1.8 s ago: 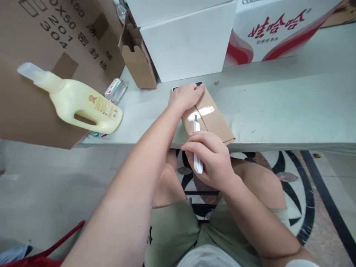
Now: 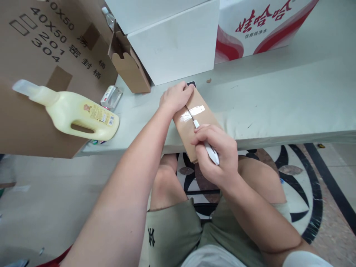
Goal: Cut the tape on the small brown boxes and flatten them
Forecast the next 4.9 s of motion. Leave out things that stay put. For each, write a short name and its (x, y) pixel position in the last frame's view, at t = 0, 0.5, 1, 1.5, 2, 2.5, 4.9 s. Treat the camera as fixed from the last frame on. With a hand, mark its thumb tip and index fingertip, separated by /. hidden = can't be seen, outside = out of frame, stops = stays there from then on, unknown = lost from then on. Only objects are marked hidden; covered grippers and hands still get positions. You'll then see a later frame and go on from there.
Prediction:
small brown cardboard box: (195, 121) (197, 125) (197, 124) (193, 125) (171, 132) (183, 130) (156, 145)
white utility knife: (206, 143) (259, 134) (240, 115) (237, 110) stops
left hand: (191, 85)/(189, 96) (189, 82)/(186, 93) (190, 84)/(186, 97) (187, 89)/(180, 91) (142, 94)/(142, 107) unknown
right hand: (201, 143)/(194, 151) (223, 137)/(217, 139) (237, 112)/(235, 115) (226, 116)/(219, 117) (211, 124)/(208, 128) (205, 137)/(209, 112) (205, 142)/(202, 126)

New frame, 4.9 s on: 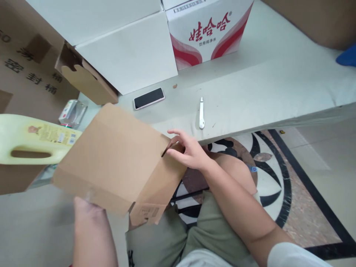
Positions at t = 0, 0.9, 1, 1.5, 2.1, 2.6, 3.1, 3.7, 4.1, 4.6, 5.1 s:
small brown cardboard box: (118, 162) (144, 119) (143, 115) (211, 103) (242, 18) hidden hidden hidden hidden hidden hidden
left hand: (84, 164)/(99, 160) (108, 124)/(114, 122) (109, 123)/(113, 121) (98, 128)/(110, 127) (106, 122)/(119, 125) (96, 126)/(110, 130) (88, 127)/(105, 130) (91, 125)/(108, 129) (85, 130)/(101, 134) (86, 135)/(90, 137) (86, 137)/(86, 138)
right hand: (166, 151)/(164, 135) (182, 125)/(184, 128) (178, 128)/(181, 130) (247, 129)/(250, 139) (244, 89)/(246, 92) (211, 169)/(215, 172) (210, 190)/(214, 194) (212, 181)/(218, 182) (216, 162)/(219, 158) (142, 175)/(148, 172) (82, 85)/(69, 65)

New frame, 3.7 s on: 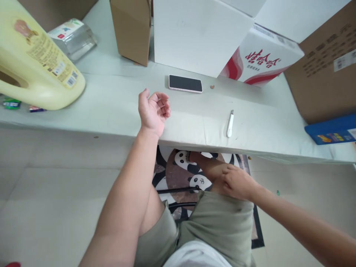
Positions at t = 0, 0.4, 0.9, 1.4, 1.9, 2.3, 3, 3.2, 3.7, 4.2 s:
small brown cardboard box: (132, 28) (132, 28) (132, 28) (129, 23) (148, 60) (220, 144) (210, 127) (210, 124) (206, 133) (202, 131)
left hand: (144, 80)/(161, 95) (134, 82)/(155, 98) (125, 87)/(142, 94) (121, 89)/(133, 93) (87, 95)/(86, 97) (176, 110)/(183, 105) (188, 116)/(188, 88) (186, 114)/(186, 89) (190, 105)/(185, 109) (190, 115)/(180, 107)
right hand: (224, 183)/(226, 186) (225, 168)/(223, 165) (181, 161)/(180, 160) (135, 23)/outside (185, 69)/(178, 64) (261, 159)/(269, 144) (237, 146)/(256, 129) (239, 141)/(244, 124) (237, 140)/(254, 125) (242, 144)/(241, 127)

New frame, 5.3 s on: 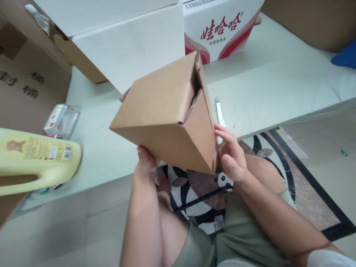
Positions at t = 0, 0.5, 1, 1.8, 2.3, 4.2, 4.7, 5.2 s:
white utility knife: (220, 113) (220, 113) (220, 113) (215, 119) (217, 138) (218, 164) (216, 167) (214, 164)
small brown cardboard box: (170, 115) (194, 127) (194, 121) (176, 122) (179, 119) (181, 118) stops
left hand: (132, 146)/(156, 132) (168, 128)/(176, 129) (170, 127)/(163, 119) (157, 142)/(166, 128) (164, 141)/(173, 126) (175, 143)/(185, 124) stops
right hand: (221, 155)/(210, 130) (230, 156)/(221, 126) (227, 141)/(218, 125) (211, 140)/(213, 136) (213, 137)/(211, 137) (225, 195)/(218, 189) (223, 199)/(225, 211) (219, 195)/(223, 208)

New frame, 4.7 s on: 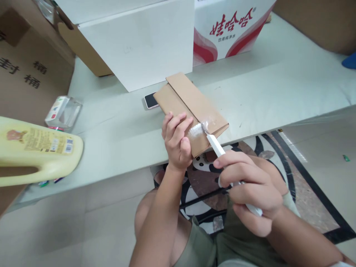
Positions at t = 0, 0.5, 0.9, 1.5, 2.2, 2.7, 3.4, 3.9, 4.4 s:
white utility knife: (228, 165) (226, 162) (226, 159) (226, 154) (231, 154) (226, 167) (230, 122) (225, 123) (225, 123)
small brown cardboard box: (191, 113) (192, 113) (192, 113) (193, 113) (194, 113) (193, 111) (187, 113) (172, 110) (167, 116)
left hand: (183, 139)/(193, 121) (183, 138)/(194, 121) (187, 137)/(195, 122) (186, 136)/(196, 122) (186, 137)/(195, 122) (185, 137)/(195, 122) (179, 140)/(189, 123) (141, 135)/(152, 128) (143, 139)/(138, 141)
right hand: (235, 199)/(238, 211) (230, 195)/(236, 208) (231, 186)/(236, 203) (234, 182)/(235, 196) (242, 181)/(239, 192) (228, 198)/(227, 209) (221, 141)/(220, 141) (210, 141)/(208, 135) (206, 143)/(205, 127)

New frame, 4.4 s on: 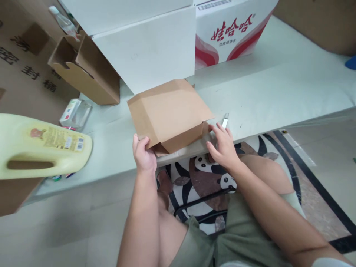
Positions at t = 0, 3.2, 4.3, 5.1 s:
white utility knife: (224, 124) (224, 124) (224, 124) (214, 139)
small brown cardboard box: (170, 116) (179, 124) (274, 22) hidden
left hand: (147, 138)/(142, 140) (138, 135)/(134, 131) (139, 125)/(151, 125) (107, 140)/(119, 139)
right hand: (207, 143)/(206, 127) (213, 149)/(212, 146) (263, 97)/(263, 92) (218, 134)/(217, 125)

